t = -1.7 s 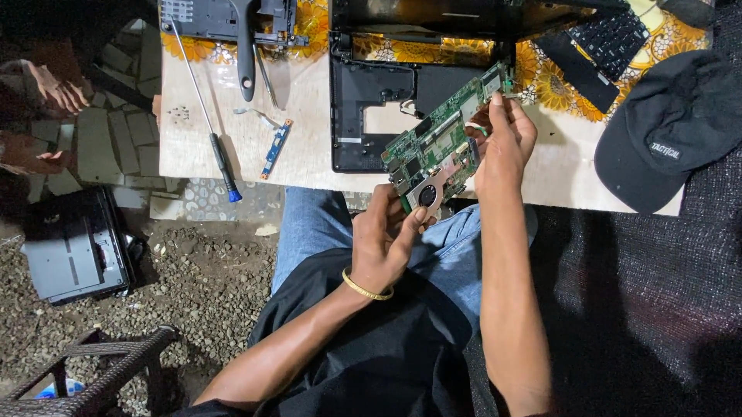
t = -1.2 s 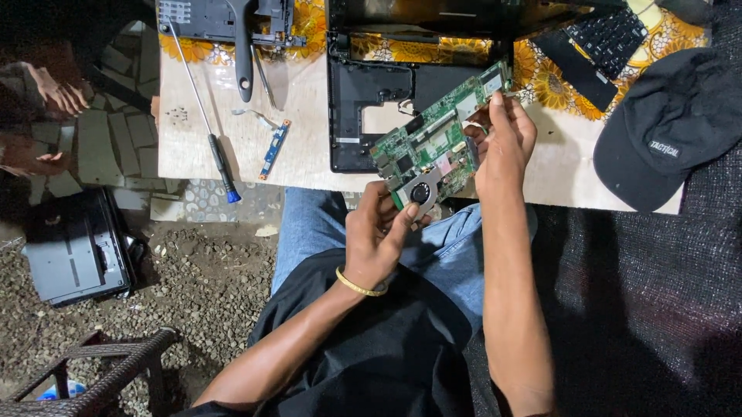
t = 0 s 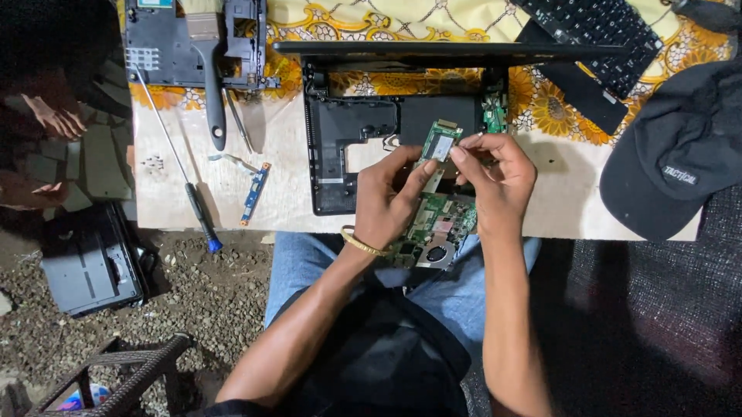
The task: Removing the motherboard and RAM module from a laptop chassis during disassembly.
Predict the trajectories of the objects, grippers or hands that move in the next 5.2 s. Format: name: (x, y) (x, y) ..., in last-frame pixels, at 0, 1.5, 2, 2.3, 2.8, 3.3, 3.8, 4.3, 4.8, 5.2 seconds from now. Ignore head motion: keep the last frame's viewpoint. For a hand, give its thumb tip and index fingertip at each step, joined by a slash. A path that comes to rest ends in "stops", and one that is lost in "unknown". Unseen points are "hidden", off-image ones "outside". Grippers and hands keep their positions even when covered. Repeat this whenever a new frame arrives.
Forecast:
green laptop motherboard with fan: (432, 206) (436, 201) (445, 200) (445, 199) (439, 202) (436, 199) (437, 200) (427, 199) (415, 199) (399, 208)
left hand: (434, 161)/(435, 160) (428, 158)/(430, 160) (439, 154)/(439, 160) (439, 154)/(436, 167) (432, 158)/(431, 169) (422, 152)/(425, 158) (425, 151)/(428, 153) (428, 158)/(425, 171) (408, 154)/(412, 160) (388, 159)/(383, 174)
right hand: (453, 147)/(466, 144) (484, 145)/(481, 130) (502, 163)/(494, 135) (505, 149)/(495, 133) (526, 161)/(524, 133) (469, 153)/(473, 145) (469, 149)/(474, 139) (466, 159)/(462, 150) (478, 129)/(476, 121) (521, 106)/(515, 97)

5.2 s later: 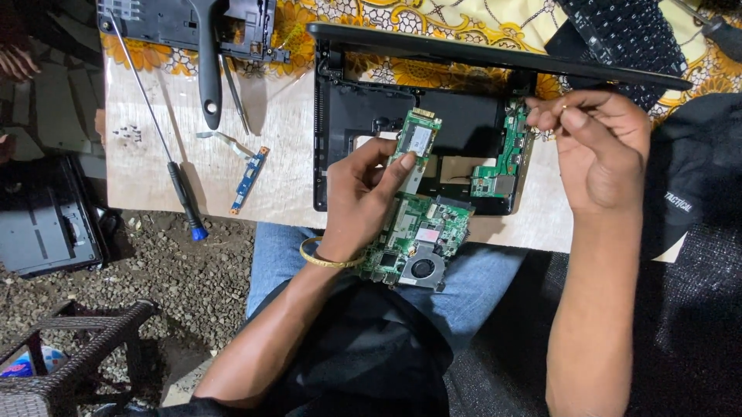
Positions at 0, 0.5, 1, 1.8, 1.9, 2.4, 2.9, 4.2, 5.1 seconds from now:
green laptop motherboard with fan: (417, 213) (442, 208) (443, 206) (443, 207) (442, 207) (443, 212) (445, 215) (443, 213) (443, 208)
left hand: (412, 158)/(404, 173) (444, 154)/(442, 161) (447, 157)/(449, 159) (448, 160)/(453, 160) (450, 161)/(452, 161) (451, 166)/(460, 163) (449, 165)/(449, 171) (452, 165)/(450, 172) (450, 161)/(451, 162)
right hand: (568, 118)/(562, 106) (473, 159)/(478, 158) (473, 155)/(480, 154) (481, 146)/(487, 145) (482, 146)/(489, 145) (481, 151)/(488, 146) (476, 149)/(486, 138) (494, 150)/(489, 148) (501, 151)/(482, 145)

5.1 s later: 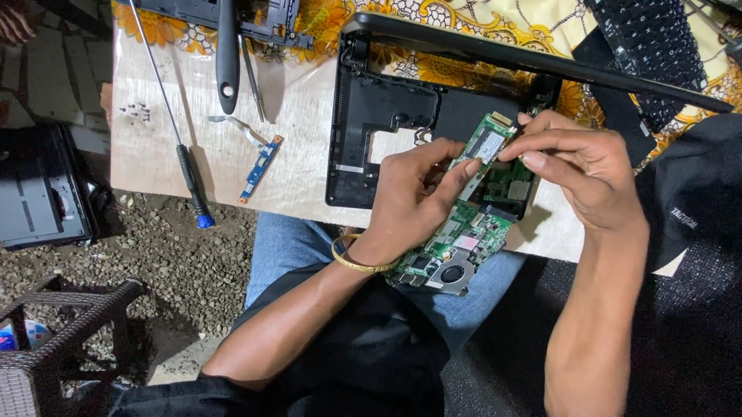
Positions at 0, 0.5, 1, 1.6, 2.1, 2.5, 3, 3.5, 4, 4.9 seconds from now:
green laptop motherboard with fan: (463, 212) (465, 213) (469, 218) (464, 226) (465, 229) (468, 225) (468, 225) (468, 228) (467, 234) (464, 234)
left hand: (475, 165)/(475, 165) (476, 165)/(476, 166) (479, 169)/(476, 171) (478, 163)/(474, 176) (486, 166)/(482, 175) (489, 176)/(486, 178) (490, 179)/(489, 177) (488, 178)/(487, 178) (488, 181)/(487, 182) (481, 175)/(470, 187)
right hand: (526, 157)/(506, 150) (507, 154)/(502, 153) (505, 155)/(501, 155) (498, 154)/(498, 139) (505, 163)/(505, 133) (515, 164)/(531, 139) (521, 162)/(546, 142) (520, 164)/(547, 145) (516, 167)/(542, 151) (509, 148)/(528, 134)

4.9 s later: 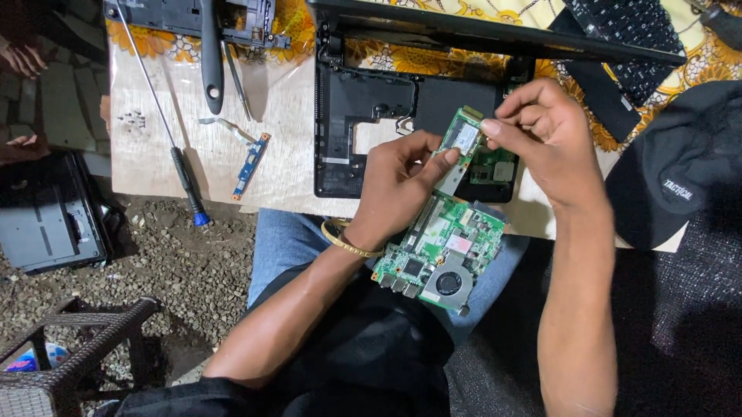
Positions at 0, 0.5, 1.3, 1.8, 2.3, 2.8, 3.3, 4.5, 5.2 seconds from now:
green laptop motherboard with fan: (448, 213) (461, 205) (466, 198) (463, 201) (459, 202) (459, 203) (460, 203) stops
left hand: (458, 154)/(449, 167) (468, 145)/(470, 141) (474, 130)/(476, 137) (472, 138)/(469, 145) (469, 136)/(468, 144) (470, 137)/(468, 150) (470, 134)/(470, 144) (476, 141)/(463, 165) (474, 143)/(460, 167)
right hand: (485, 126)/(502, 111) (499, 116)/(527, 118) (483, 139)/(492, 127) (500, 129)/(501, 134) (495, 124)/(499, 129) (495, 125)/(498, 132) (501, 121)/(501, 128) stops

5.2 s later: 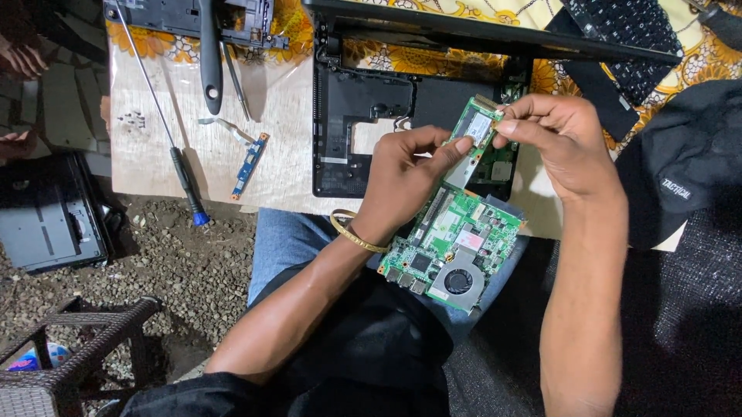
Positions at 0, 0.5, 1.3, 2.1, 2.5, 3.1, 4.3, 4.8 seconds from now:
green laptop motherboard with fan: (460, 206) (461, 208) (462, 207) (357, 245) (402, 220) (443, 200) (450, 203) (449, 203)
thin antenna wire: hidden hidden hidden (453, 147) (451, 152) (475, 135) stops
left hand: (470, 142)/(456, 166) (472, 142)/(456, 169) (479, 147)/(464, 168) (346, 180)/(345, 200) (399, 159)/(400, 175) (449, 133)/(446, 152) (453, 134)/(449, 153) (456, 134)/(449, 153)
right hand: (500, 126)/(498, 129) (500, 130)/(499, 131) (502, 138)/(508, 130) (446, 170)/(443, 138) (449, 151)/(452, 146) (470, 129)/(466, 137) (477, 135)/(477, 141) (476, 134)/(475, 138)

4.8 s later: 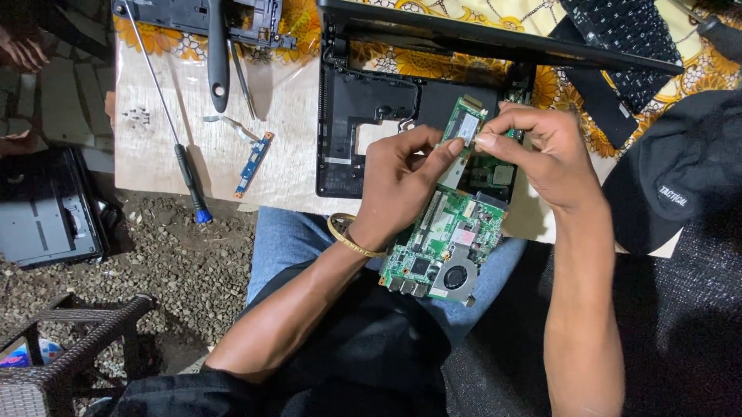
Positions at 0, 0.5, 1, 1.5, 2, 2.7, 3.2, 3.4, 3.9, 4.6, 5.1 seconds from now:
green laptop motherboard with fan: (452, 206) (453, 195) (448, 199) (452, 200) (449, 198) (434, 198) (400, 187) (400, 189) (402, 190) (418, 187) (408, 184)
thin antenna wire: (483, 136) (480, 124) (478, 129) (477, 129) (471, 126) stops
left hand: (460, 138)/(454, 157) (454, 123)/(449, 147) (447, 129)/(444, 148) (452, 132)/(449, 149) (449, 131)/(444, 154) (435, 127)/(414, 159) (405, 117)/(402, 133) (401, 120)/(398, 137) (406, 121)/(399, 139) (415, 110)/(411, 135) (400, 113)/(392, 137)
right hand: (480, 138)/(479, 141) (471, 128)/(470, 130) (470, 132)/(470, 139) (470, 135)/(472, 139) (464, 129)/(463, 132) (510, 107)/(506, 95) (469, 176)/(466, 161) (468, 173)/(468, 159) (478, 173)/(472, 165) (456, 136)/(460, 125) (460, 142)/(460, 133)

